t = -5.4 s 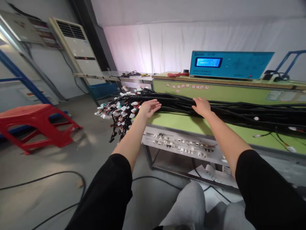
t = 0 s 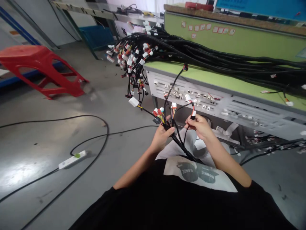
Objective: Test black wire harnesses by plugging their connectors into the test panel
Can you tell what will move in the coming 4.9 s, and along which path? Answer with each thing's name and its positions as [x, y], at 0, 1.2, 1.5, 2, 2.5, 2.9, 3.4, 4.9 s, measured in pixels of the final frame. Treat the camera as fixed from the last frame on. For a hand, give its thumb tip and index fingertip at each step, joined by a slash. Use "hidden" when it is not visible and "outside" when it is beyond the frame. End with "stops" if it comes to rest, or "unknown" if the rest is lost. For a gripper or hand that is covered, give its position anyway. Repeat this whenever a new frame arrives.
black wire harness with connectors: [184, 149] [185, 146] [184, 147] [182, 141] [188, 138] [190, 137] [194, 137] [191, 150]
left hand: [175, 127]/[172, 117] [180, 137]/[179, 133] [176, 138]/[171, 137] [169, 132]/[167, 129] [180, 127]/[179, 123] [183, 130]/[181, 127] [179, 118]/[180, 122] [167, 135]/[164, 136]
right hand: [186, 120]/[189, 120] [174, 133]/[175, 128] [179, 131]/[179, 124] [175, 130]/[177, 133] [182, 125]/[182, 127] [183, 127]/[183, 127] [191, 121]/[189, 123] [216, 120]/[212, 119]

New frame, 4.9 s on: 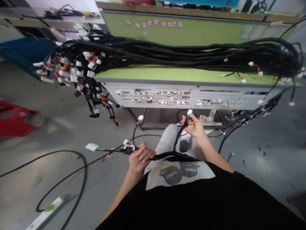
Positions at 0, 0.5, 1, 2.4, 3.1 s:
black wire harness with connectors: [173, 153] [181, 156] [179, 159] [174, 132] [171, 131]
left hand: [144, 149]/[141, 151] [174, 152]/[177, 145] [175, 155]/[173, 144] [174, 128]/[178, 120] [171, 127]/[173, 118]

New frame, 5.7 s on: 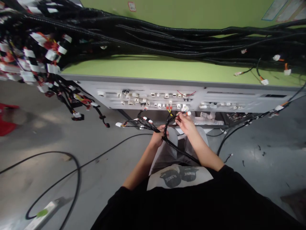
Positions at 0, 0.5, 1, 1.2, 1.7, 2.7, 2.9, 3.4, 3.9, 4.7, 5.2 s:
black wire harness with connectors: [166, 139] [167, 139] [170, 139] [170, 138] [169, 138] [168, 137] [168, 137] [169, 137] [170, 137] [175, 139] [175, 137]
left hand: [167, 134]/[167, 127] [165, 134]/[162, 139] [174, 119]/[172, 118] [173, 115]/[170, 110] [168, 109]/[168, 111] [167, 104]/[163, 106] [168, 100]/[163, 101] [171, 99]/[165, 98] [176, 100]/[169, 99] [178, 97]/[173, 99] [167, 97]/[169, 100]

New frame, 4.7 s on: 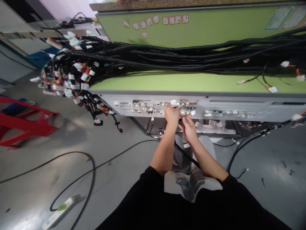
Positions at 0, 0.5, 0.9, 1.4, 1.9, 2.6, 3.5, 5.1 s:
left hand: [181, 105]/[176, 107] [170, 106]/[172, 108] [170, 108]/[170, 112] [171, 107]/[171, 111] [169, 106]/[169, 110] [175, 108]/[176, 111] [174, 122]/[174, 122] [175, 122]/[175, 122]
right hand: [183, 117]/[181, 115] [184, 114]/[182, 115] [185, 112]/[182, 112] [187, 111]/[186, 113] [186, 112]/[185, 113] [180, 118]/[179, 115] [178, 117]/[179, 117] unknown

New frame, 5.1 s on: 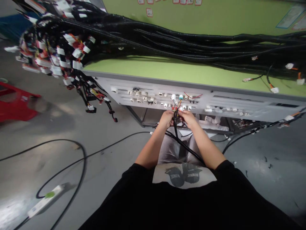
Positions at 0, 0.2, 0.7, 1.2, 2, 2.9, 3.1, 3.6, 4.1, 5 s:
left hand: [176, 115]/[176, 115] [175, 115]/[176, 116] [175, 113]/[174, 115] [172, 116]/[173, 116] [173, 117]/[174, 118] [175, 117]/[176, 117] [171, 114]/[171, 112] [165, 101]/[162, 100] [167, 102]/[165, 99] [165, 98]/[166, 103]

